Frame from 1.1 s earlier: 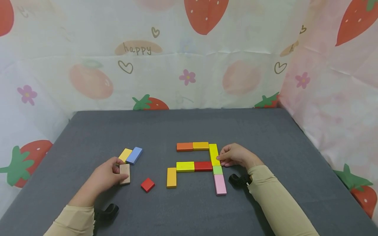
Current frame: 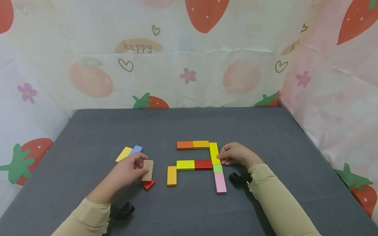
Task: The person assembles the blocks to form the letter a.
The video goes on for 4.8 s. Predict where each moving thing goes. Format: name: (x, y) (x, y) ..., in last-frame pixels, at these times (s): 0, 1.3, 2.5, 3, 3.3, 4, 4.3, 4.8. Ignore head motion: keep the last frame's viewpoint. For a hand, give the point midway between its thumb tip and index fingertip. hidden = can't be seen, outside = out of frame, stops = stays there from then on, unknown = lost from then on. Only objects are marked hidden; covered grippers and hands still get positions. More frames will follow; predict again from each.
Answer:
plain wooden block: (148, 170) (173, 189) (170, 198) (174, 197) (176, 196) stops
left hand: (149, 162) (171, 177) (166, 191) (170, 190) (171, 189) (172, 188) (175, 187) (175, 188)

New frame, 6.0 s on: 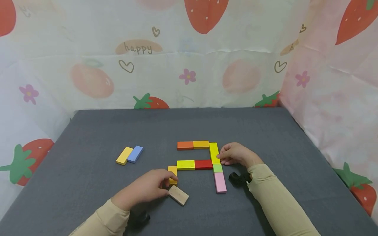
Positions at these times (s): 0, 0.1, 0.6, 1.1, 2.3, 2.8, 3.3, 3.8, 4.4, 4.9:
blue block: (135, 154) (135, 154) (135, 154) (135, 154) (136, 154) (138, 156) (142, 158) (144, 160) (151, 161) (165, 162)
left hand: (172, 182) (170, 179) (144, 155) (128, 150) (136, 152) (138, 155) (141, 156) (143, 156) (150, 157) (164, 159)

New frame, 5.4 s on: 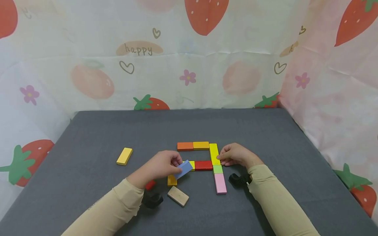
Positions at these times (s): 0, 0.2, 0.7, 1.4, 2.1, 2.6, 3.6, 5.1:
blue block: (183, 169) (190, 173) (199, 184) (201, 195) (201, 200) stops
left hand: (180, 165) (186, 168) (195, 178) (198, 187) (198, 191) (197, 194) (198, 197) (186, 195)

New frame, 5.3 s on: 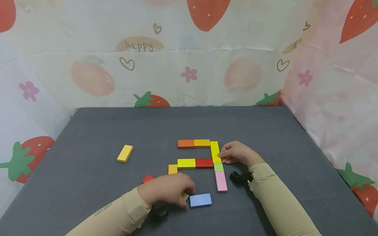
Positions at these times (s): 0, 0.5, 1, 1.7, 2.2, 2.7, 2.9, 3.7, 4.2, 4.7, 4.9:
small red square block: (148, 178) (148, 178) (148, 178) (148, 178) (148, 178) (148, 178) (148, 178) (149, 181) (151, 180) (153, 181) (155, 176)
left hand: (189, 196) (193, 197) (191, 197) (191, 196) (189, 187) (170, 162) (158, 156) (151, 172) (151, 176) (155, 174) (157, 169)

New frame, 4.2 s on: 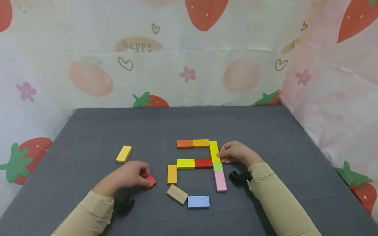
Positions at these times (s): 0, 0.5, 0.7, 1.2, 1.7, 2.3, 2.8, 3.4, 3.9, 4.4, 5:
small red square block: (150, 181) (152, 182) (154, 176) (181, 174) (204, 183) (214, 194) (216, 197) stops
left hand: (150, 177) (154, 174) (156, 170) (179, 168) (201, 175) (210, 184) (212, 187) (212, 187) (210, 186) (191, 170) (154, 154)

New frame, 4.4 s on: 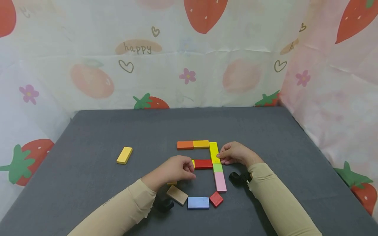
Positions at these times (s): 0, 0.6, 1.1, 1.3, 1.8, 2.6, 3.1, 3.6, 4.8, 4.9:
pale yellow block: (125, 155) (125, 155) (125, 155) (125, 155) (125, 155) (131, 155) (136, 154) (159, 151) (220, 178) (223, 180)
left hand: (191, 171) (154, 155) (132, 148) (126, 146) (128, 150) (135, 151) (138, 150) (160, 148) (216, 171) (218, 173)

